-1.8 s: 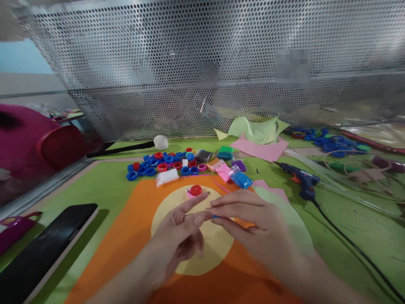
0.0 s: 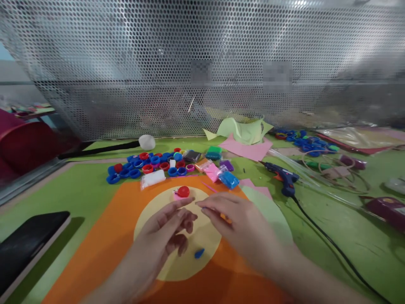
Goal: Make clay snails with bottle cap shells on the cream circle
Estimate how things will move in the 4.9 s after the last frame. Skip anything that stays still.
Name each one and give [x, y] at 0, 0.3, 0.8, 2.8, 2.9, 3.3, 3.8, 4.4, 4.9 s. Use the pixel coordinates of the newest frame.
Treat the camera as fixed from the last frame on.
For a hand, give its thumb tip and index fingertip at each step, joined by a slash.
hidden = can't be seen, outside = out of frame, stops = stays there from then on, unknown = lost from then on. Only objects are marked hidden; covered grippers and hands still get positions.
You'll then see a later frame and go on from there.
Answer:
small blue clay antenna piece: [199, 253] [199, 253] hidden hidden [185, 243] [184, 240] [183, 235] [183, 235] [184, 232]
small blue clay antenna piece: hidden hidden hidden hidden hidden hidden [212, 225] [220, 224] [226, 222]
left hand: [192, 213]/[193, 204] [196, 258]/[214, 233] [197, 258]/[212, 263] [187, 236]/[188, 249] [188, 237]/[184, 251] [178, 228]/[189, 237] [184, 233]/[181, 239] [179, 233]/[184, 238] [184, 230]/[186, 234]
right hand: [209, 211]/[196, 210] [210, 207]/[206, 209] [205, 208]/[210, 216] [208, 213]/[205, 217] [208, 213]/[205, 219] [204, 218]/[213, 225] [208, 232]/[216, 228] [221, 226]/[212, 230] [223, 204]/[232, 204]

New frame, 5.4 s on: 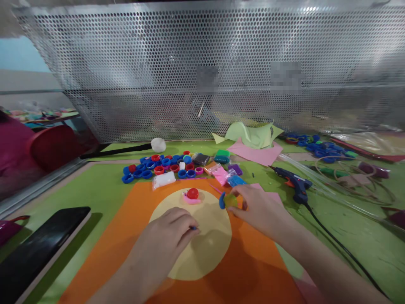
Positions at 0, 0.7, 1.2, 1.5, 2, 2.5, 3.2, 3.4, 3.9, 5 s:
blue clay snail with green bottle cap shell: [227, 204] [221, 207] [220, 226] [219, 234] [218, 234] [210, 247] [206, 235] [208, 233] [209, 230] [231, 203]
small blue clay antenna piece: [194, 228] [194, 234] [185, 227] [186, 223] [188, 218] [191, 223] [197, 230] [200, 227] [199, 226] [222, 188]
left hand: [193, 226]/[195, 231] [202, 240]/[193, 243] [198, 235]/[190, 233] [200, 225]/[203, 225] [196, 223]/[196, 226] [197, 215]/[204, 219] [200, 224]/[212, 215] [200, 229]/[206, 215] [202, 244]/[206, 231] [198, 215]/[205, 217]

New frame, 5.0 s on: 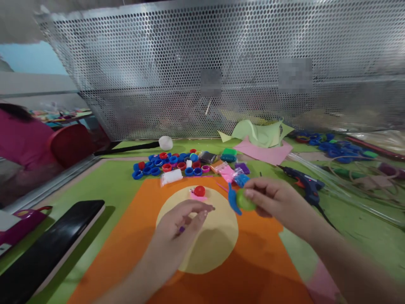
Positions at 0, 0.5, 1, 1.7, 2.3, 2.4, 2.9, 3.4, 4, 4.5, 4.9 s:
blue clay snail with green bottle cap shell: [240, 199] [252, 179] [252, 178] [233, 224] [231, 227] [231, 226] [228, 229] [228, 231] [234, 246] [223, 253] [221, 250]
small blue clay antenna piece: [230, 186] hidden hidden [220, 206] [218, 208] [218, 208] [215, 212] [215, 213] [215, 224] [214, 246] [210, 241]
small blue clay antenna piece: hidden hidden hidden [206, 212] [194, 204] [195, 206] [198, 215] [195, 214] [200, 211] [198, 217] [197, 217]
left hand: [206, 211]/[212, 213] [244, 214]/[254, 203] unknown
right hand: [239, 192]/[246, 202] [257, 167]/[264, 184] [254, 167]/[261, 183] [231, 216]/[241, 228] [230, 217]/[242, 231] [230, 216]/[242, 230] [226, 221]/[239, 233] [227, 224]/[239, 234] [230, 234]/[236, 240] [223, 273]/[229, 246] [222, 269]/[227, 248]

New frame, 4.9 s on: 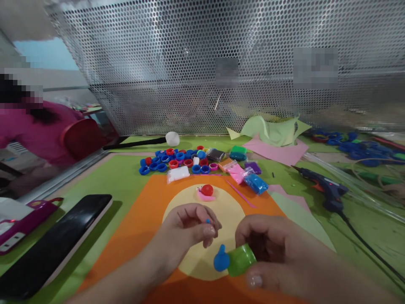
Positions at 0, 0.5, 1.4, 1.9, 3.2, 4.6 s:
blue clay snail with green bottle cap shell: [235, 260] [233, 255] [231, 259] [232, 259] [235, 269] [235, 255]
small blue clay antenna piece: [222, 248] [217, 239] [214, 243] [214, 243] [215, 253] [215, 240]
small blue clay antenna piece: [208, 221] [214, 221] [218, 224] hidden [222, 249] [222, 239]
left hand: [220, 231]/[211, 229] [217, 223]/[214, 232] [221, 228]/[220, 242] [222, 227]/[222, 238] [221, 240]/[231, 265] [223, 266]/[223, 247]
right hand: [238, 284]/[242, 258] [236, 280]/[237, 260] [236, 276]/[243, 267] [238, 277]/[244, 269] [243, 288]/[250, 281] [239, 272]/[253, 268]

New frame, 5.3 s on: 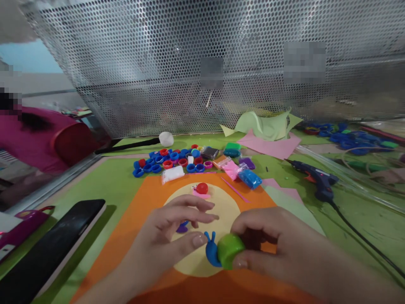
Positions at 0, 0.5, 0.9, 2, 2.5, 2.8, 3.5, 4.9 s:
blue clay snail with green bottle cap shell: [225, 252] [226, 241] [227, 239] [226, 241] [227, 239] [227, 233] [215, 238] [215, 219]
small blue clay antenna piece: [207, 236] [208, 226] [208, 221] [207, 225] [207, 224] [210, 221] hidden hidden
small blue clay antenna piece: [213, 236] [213, 224] [215, 221] [213, 224] [215, 221] [215, 217] hidden hidden
left hand: [208, 234]/[216, 221] [205, 223]/[210, 220] [199, 223]/[202, 197] [190, 224]/[202, 194] [183, 219]/[195, 197] [204, 224]/[211, 200] [210, 225]/[216, 234] [212, 221]/[210, 227]
right hand: [231, 261]/[242, 259] [230, 247]/[242, 250] [231, 244]/[242, 248] [231, 246]/[241, 249] [232, 243]/[243, 246] [232, 234]/[228, 236] [216, 223]/[219, 240] [273, 175]/[276, 178]

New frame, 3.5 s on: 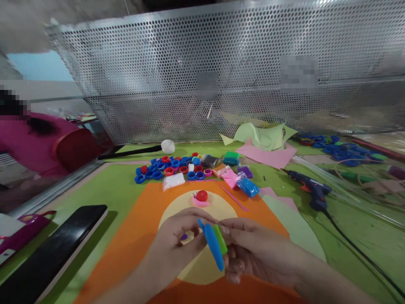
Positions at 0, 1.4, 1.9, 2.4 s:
blue clay snail with green bottle cap shell: [216, 242] [215, 225] [218, 227] [218, 228]
dark blue hot glue gun: [313, 187] hidden hidden [326, 144]
left hand: [211, 230]/[216, 239] [212, 226]/[211, 233] stops
right hand: [216, 227]/[219, 245] [270, 184]/[273, 186] unknown

